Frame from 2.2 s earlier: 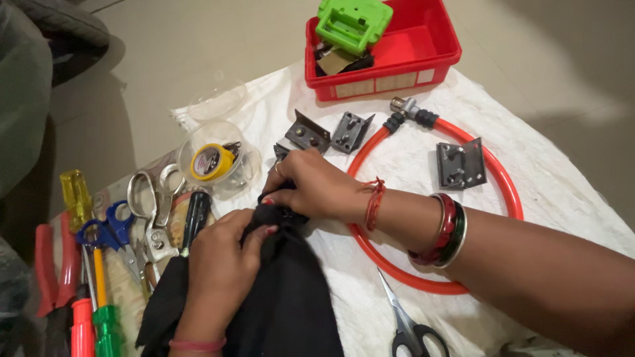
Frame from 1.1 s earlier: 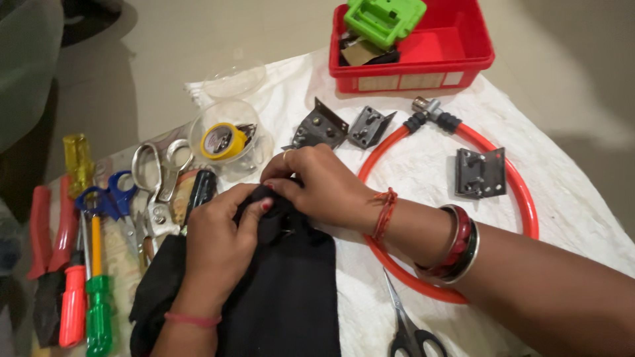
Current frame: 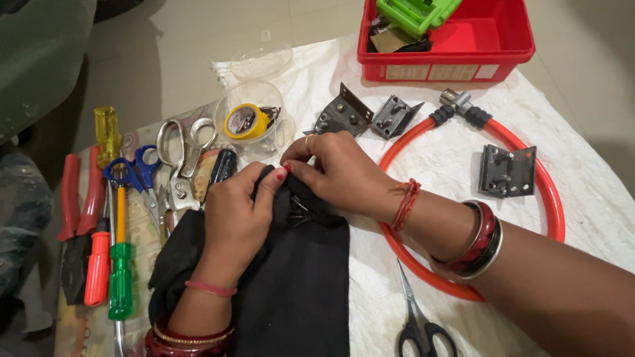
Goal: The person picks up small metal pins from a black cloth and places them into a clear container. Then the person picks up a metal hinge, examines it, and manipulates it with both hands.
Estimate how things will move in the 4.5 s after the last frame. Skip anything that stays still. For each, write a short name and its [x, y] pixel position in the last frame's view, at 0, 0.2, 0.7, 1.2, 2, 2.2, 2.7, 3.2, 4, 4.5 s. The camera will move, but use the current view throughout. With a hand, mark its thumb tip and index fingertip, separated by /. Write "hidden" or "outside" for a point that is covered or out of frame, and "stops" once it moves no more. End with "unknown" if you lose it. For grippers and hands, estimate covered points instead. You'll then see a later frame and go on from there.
black cloth: [273, 273] [273, 271] [273, 266] [285, 268] [291, 259] [288, 257] [285, 268] [273, 289] [282, 287] [276, 273]
black-handled screwdriver: [223, 168] [223, 168] [223, 168] [223, 168] [223, 168] [223, 168] [231, 178] [62, 177] [148, 222] [148, 222]
left hand: [282, 170]/[269, 184] [262, 156]/[261, 177] [245, 182]/[262, 161] [287, 214]/[286, 180] [282, 190]/[286, 172] [284, 186]/[278, 186] [241, 187]/[213, 180] [101, 196]/[67, 197] [268, 233]/[251, 210] [219, 197]/[220, 187]
right hand: [291, 168]/[286, 160] [292, 171]/[286, 161] [296, 166]/[289, 159] [293, 174]/[282, 179] [302, 197]/[299, 178] [299, 188]/[300, 177] [313, 191]/[287, 181] [311, 192]/[286, 182] [307, 174]/[295, 157] [309, 162]/[300, 150]

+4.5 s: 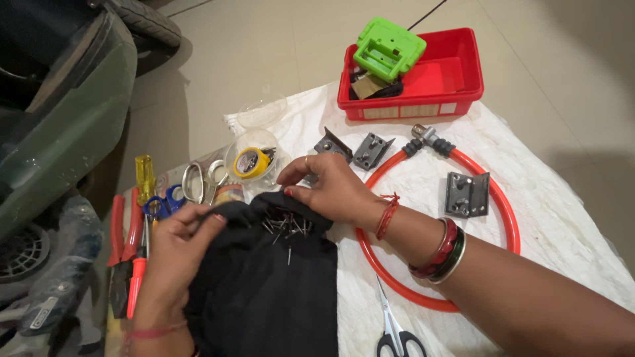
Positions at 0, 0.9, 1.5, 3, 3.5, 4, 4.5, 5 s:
black cloth: [265, 283] [272, 273] [278, 269] [271, 255] stops
left hand: [221, 221]/[223, 213] [248, 209]/[253, 213] [238, 196]/[252, 207] [214, 203]/[195, 200] [314, 230]/[295, 200] [311, 218]/[306, 209] [291, 236]/[295, 213] [280, 225]/[284, 213]
right hand: [289, 191]/[283, 182] [281, 214]/[272, 183] [276, 211]/[272, 194] [302, 169]/[307, 158] [308, 184]/[302, 173] [309, 183]/[302, 173] [309, 182]/[304, 175] [311, 183]/[306, 177]

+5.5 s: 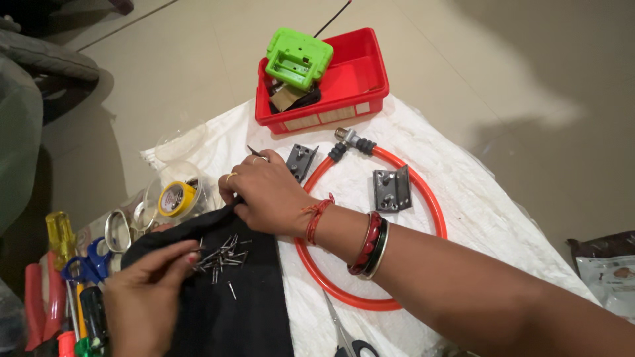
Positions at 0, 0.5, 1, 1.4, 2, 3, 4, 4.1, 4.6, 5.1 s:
black cloth: [216, 293] [224, 280] [223, 279] [223, 280] [224, 278] [216, 284] [219, 280] [219, 281] [216, 285] [213, 293]
pinch of small metal pins: [197, 250] [165, 181] [152, 186] [161, 191] [177, 194] [172, 199] stops
left hand: [193, 256]/[189, 243] [159, 185]/[155, 174] [149, 191]/[147, 183] [160, 202]/[156, 194] [187, 205]/[164, 199] [184, 209]/[167, 193] [174, 190]/[162, 178] [159, 193]/[149, 183] [204, 241]/[191, 230] [226, 270]/[221, 244]
right hand: [242, 208]/[235, 204] [239, 208]/[234, 202] [239, 210]/[233, 202] [238, 208]/[232, 202] [239, 211]/[234, 204] [237, 210]/[232, 204] [238, 211]/[234, 203] [240, 210]/[234, 203] [227, 214]/[232, 202] [229, 214]/[232, 202]

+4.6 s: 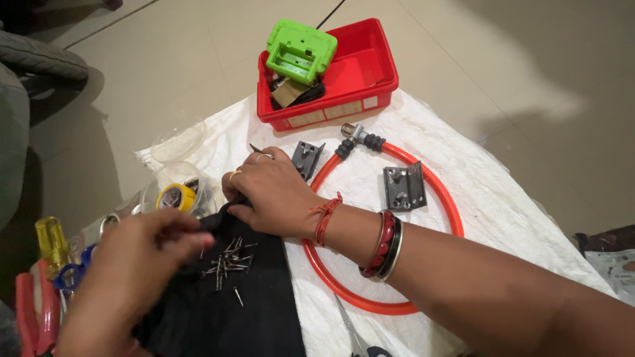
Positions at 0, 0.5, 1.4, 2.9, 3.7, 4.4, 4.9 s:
black cloth: [220, 290] [217, 298] [217, 308] [226, 295] [219, 298] [223, 290] [217, 286]
pinch of small metal pins: [230, 257] [230, 257] [235, 247] [206, 237] [151, 199] [168, 197] [172, 199]
left hand: [207, 243]/[192, 231] [230, 273]/[223, 245] [247, 261]/[237, 229] [198, 247]/[199, 227] [150, 200]/[144, 188] [164, 197]/[159, 190] [135, 194]/[132, 187]

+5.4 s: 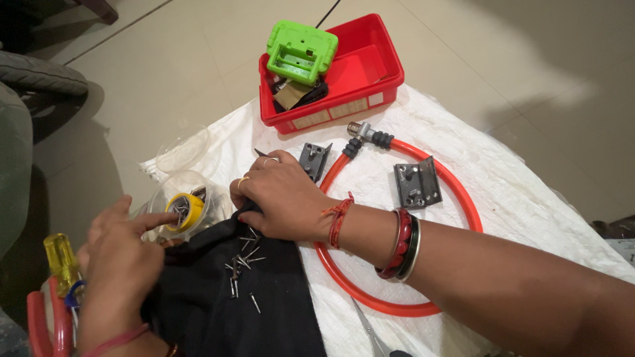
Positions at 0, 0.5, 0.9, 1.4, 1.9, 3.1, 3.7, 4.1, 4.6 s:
left hand: [162, 243]/[173, 217] [175, 238]/[168, 211] [178, 238]/[168, 204] [178, 234]/[164, 204] [150, 238]/[151, 208] [169, 241]/[173, 212] [176, 235]/[169, 200] [170, 237]/[177, 200] [176, 237]/[177, 202]

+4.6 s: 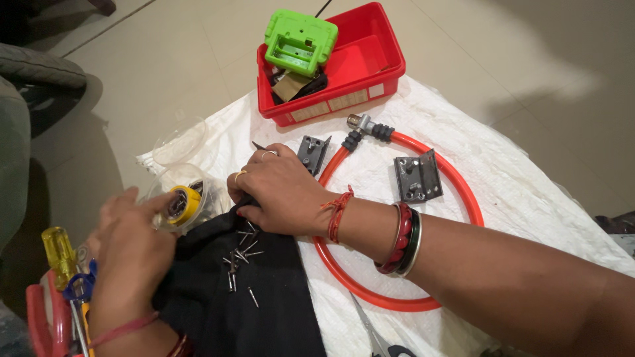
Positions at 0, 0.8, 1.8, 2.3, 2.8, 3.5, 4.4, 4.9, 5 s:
pinch of small metal pins: [245, 251] [242, 252] [158, 211] [173, 204] stops
left hand: [173, 232]/[173, 196] [259, 268]/[251, 229] [158, 211]/[145, 197] [159, 236]/[162, 214] [162, 247]/[173, 213] [162, 245]/[158, 204] [176, 220]/[175, 206] [252, 249]/[249, 236] [246, 258]/[244, 244]

